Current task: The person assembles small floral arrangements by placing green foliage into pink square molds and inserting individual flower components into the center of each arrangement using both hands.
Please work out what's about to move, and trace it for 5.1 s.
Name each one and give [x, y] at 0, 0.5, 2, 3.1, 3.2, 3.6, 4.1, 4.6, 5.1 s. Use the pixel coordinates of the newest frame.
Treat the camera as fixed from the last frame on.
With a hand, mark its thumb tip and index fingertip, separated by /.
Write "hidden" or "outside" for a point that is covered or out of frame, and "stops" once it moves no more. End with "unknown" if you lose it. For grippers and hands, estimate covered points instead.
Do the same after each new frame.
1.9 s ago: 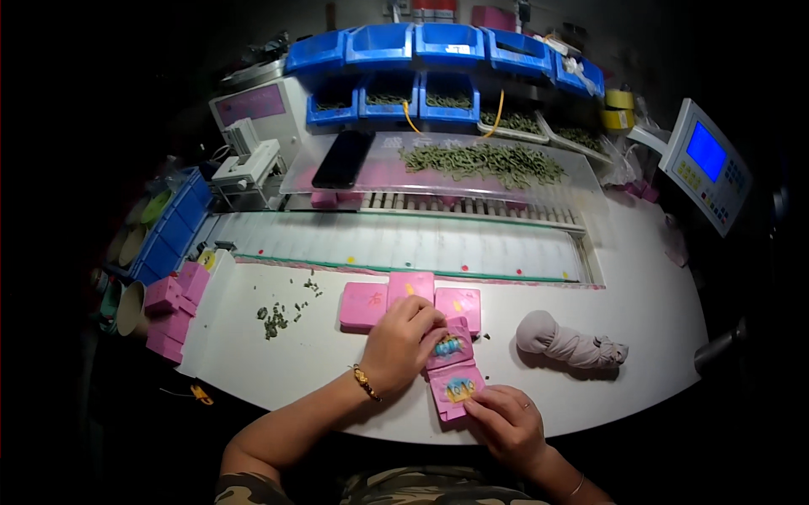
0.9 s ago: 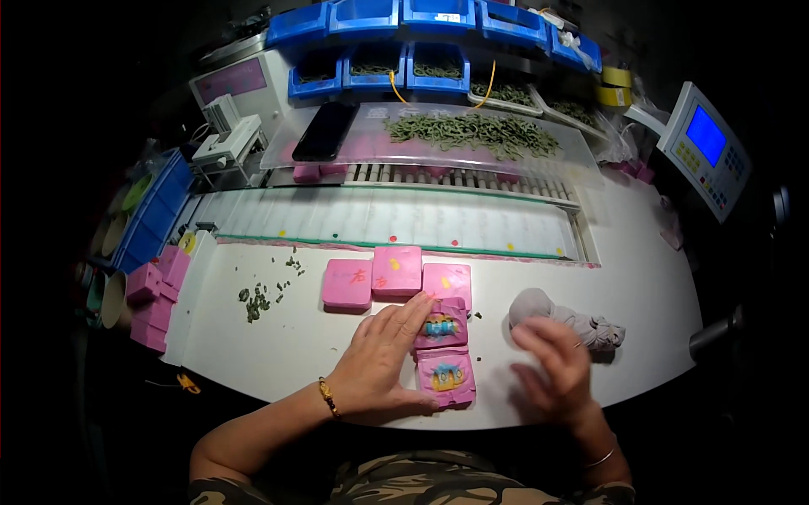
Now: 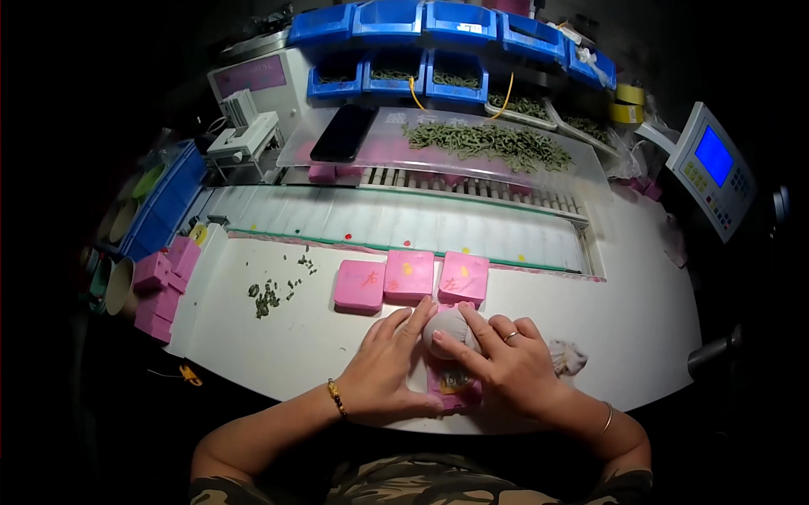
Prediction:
pink mold with blue and yellow cavity: [454, 372] [449, 346] [455, 341] [447, 297] [425, 268] [347, 205] [324, 199] stops
gray cloth powder pouch: [487, 346] [501, 387] [585, 355] stops
left hand: [440, 403]/[429, 301] [443, 404]/[432, 304] [434, 355]/[427, 318] [456, 328]/[436, 284] [435, 296]/[411, 261] [358, 221]/[334, 204] [411, 333]/[400, 339] [408, 372]/[400, 378] [424, 370]/[413, 376]
right hand: [476, 360]/[442, 334] [487, 401]/[452, 380] [463, 357]/[472, 334] [463, 315]/[472, 299] [466, 321]/[472, 299] [512, 348]/[516, 318] [655, 252]/[666, 237] [683, 216]/[693, 206] [575, 271]/[575, 241]

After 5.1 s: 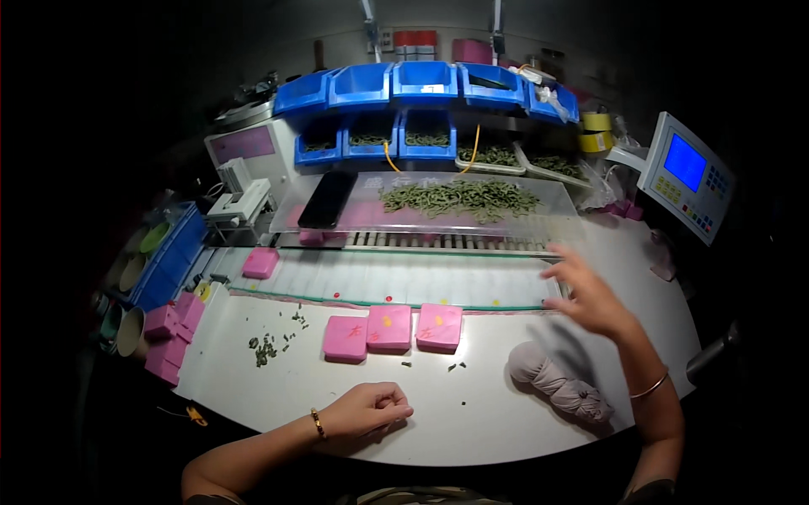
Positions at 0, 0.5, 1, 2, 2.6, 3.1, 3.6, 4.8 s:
pink mold with purple cavity: [439, 326] [433, 329] [433, 336] [431, 334] [436, 335] [435, 358] [425, 397] [426, 400]
left hand: [410, 410]/[401, 415] [388, 360]/[385, 361] [330, 251]/[323, 241] [326, 223]/[323, 210] [386, 280]/[385, 251] [437, 373]/[431, 344] [432, 403]/[436, 383] [415, 370]/[424, 367]
right hand: [549, 308]/[547, 279] [446, 352]/[440, 310] [445, 363]/[442, 322] [442, 365]/[437, 325] [443, 359]/[442, 311] [450, 381]/[447, 343] [444, 400]/[444, 392] [437, 389]/[429, 369]

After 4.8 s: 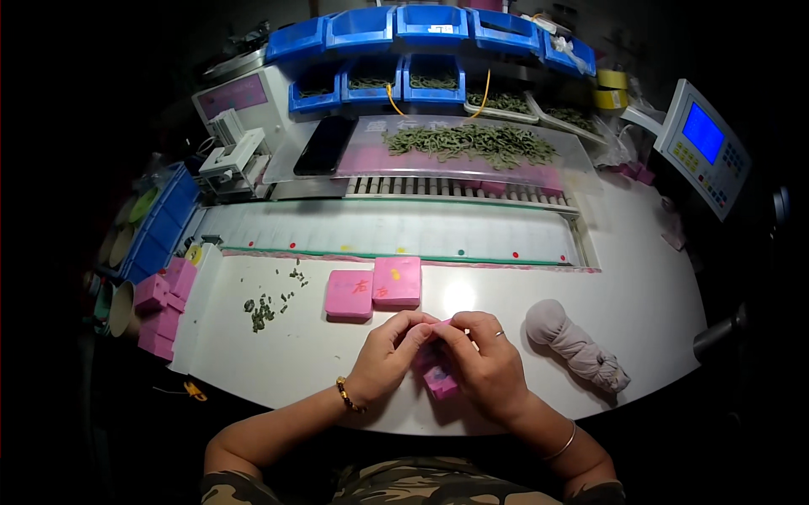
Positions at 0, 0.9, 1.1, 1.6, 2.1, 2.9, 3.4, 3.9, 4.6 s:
pink mold with purple cavity: [440, 362] [442, 363] [442, 361] [461, 376] [463, 384] stops
left hand: [427, 329]/[435, 325] [432, 312]/[443, 314] [429, 309]/[438, 312] [471, 370]/[472, 353] [476, 288]/[476, 280] [462, 291]/[465, 286] [457, 284]/[468, 286] [454, 280]/[462, 276] [460, 293]/[466, 287]
right hand: [451, 350]/[443, 328] [452, 355]/[448, 341] [451, 364]/[445, 348] [508, 270]/[519, 252] [486, 277]/[485, 271] [490, 293]/[493, 296] [484, 286]/[478, 270] [485, 292]/[481, 284] [485, 289]/[490, 287]

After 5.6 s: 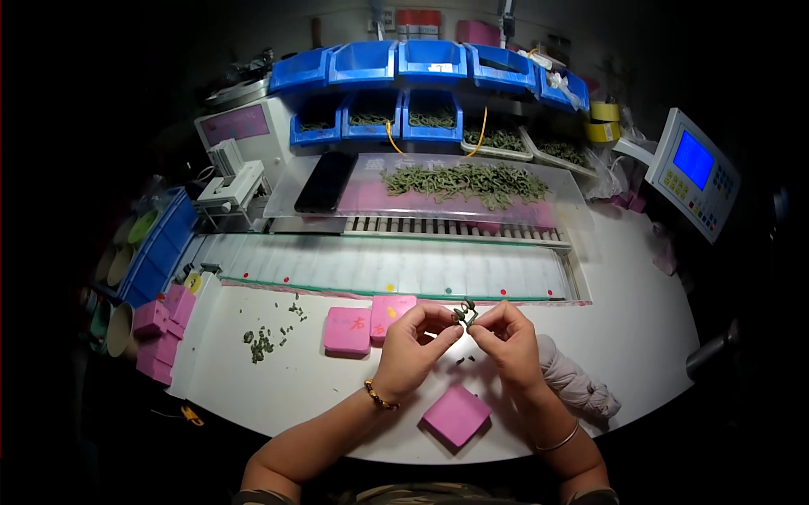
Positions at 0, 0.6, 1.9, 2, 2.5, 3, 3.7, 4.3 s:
pink mold with purple cavity: [456, 417] [456, 417] [451, 390] stops
gray cloth powder pouch: [573, 380] [573, 380] [573, 380] [573, 380] [573, 380] [560, 377] [519, 402] [537, 354]
left hand: [457, 329]/[453, 318] [446, 325]/[441, 316] [438, 365]/[427, 352] [432, 360]/[425, 347] [444, 444]/[443, 364] unknown
right hand: [471, 329]/[479, 327] [536, 141]/[536, 137] [471, 435]/[467, 407] [468, 437]/[466, 418] [466, 441]/[461, 425] [550, 387]/[544, 345] [521, 413]/[498, 392] [552, 360]/[533, 334]

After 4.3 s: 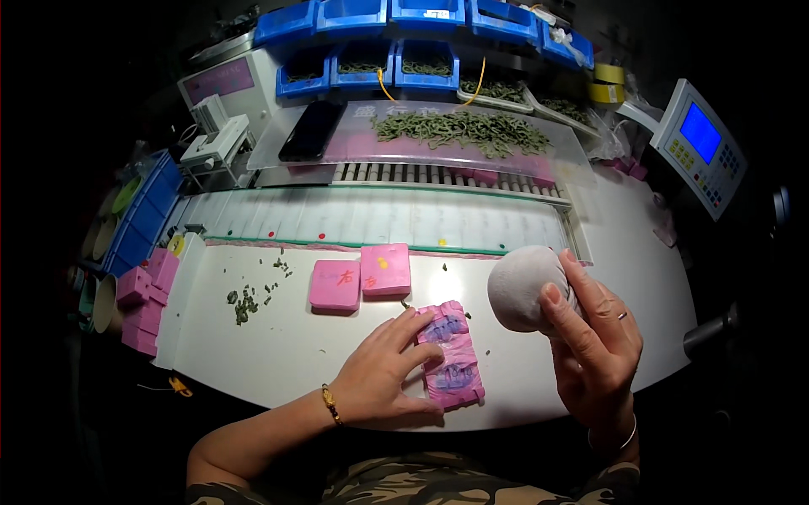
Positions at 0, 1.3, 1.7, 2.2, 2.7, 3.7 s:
pink mold with purple cavity: [450, 355] [450, 356] [449, 358] [447, 351] [447, 337] [422, 294]
gray cloth powder pouch: [556, 307] [502, 333] [495, 345] [570, 333] stops
left hand: [440, 405]/[427, 360] [439, 407]/[405, 371] [439, 402]/[421, 344] [437, 406]/[409, 369] [427, 366]/[413, 331] [424, 329]/[407, 285]
right hand: [559, 319]/[540, 288] [497, 346]/[463, 315] [485, 352]/[452, 327] [499, 363]/[493, 290] [460, 394]/[457, 297] [437, 308]/[429, 286]

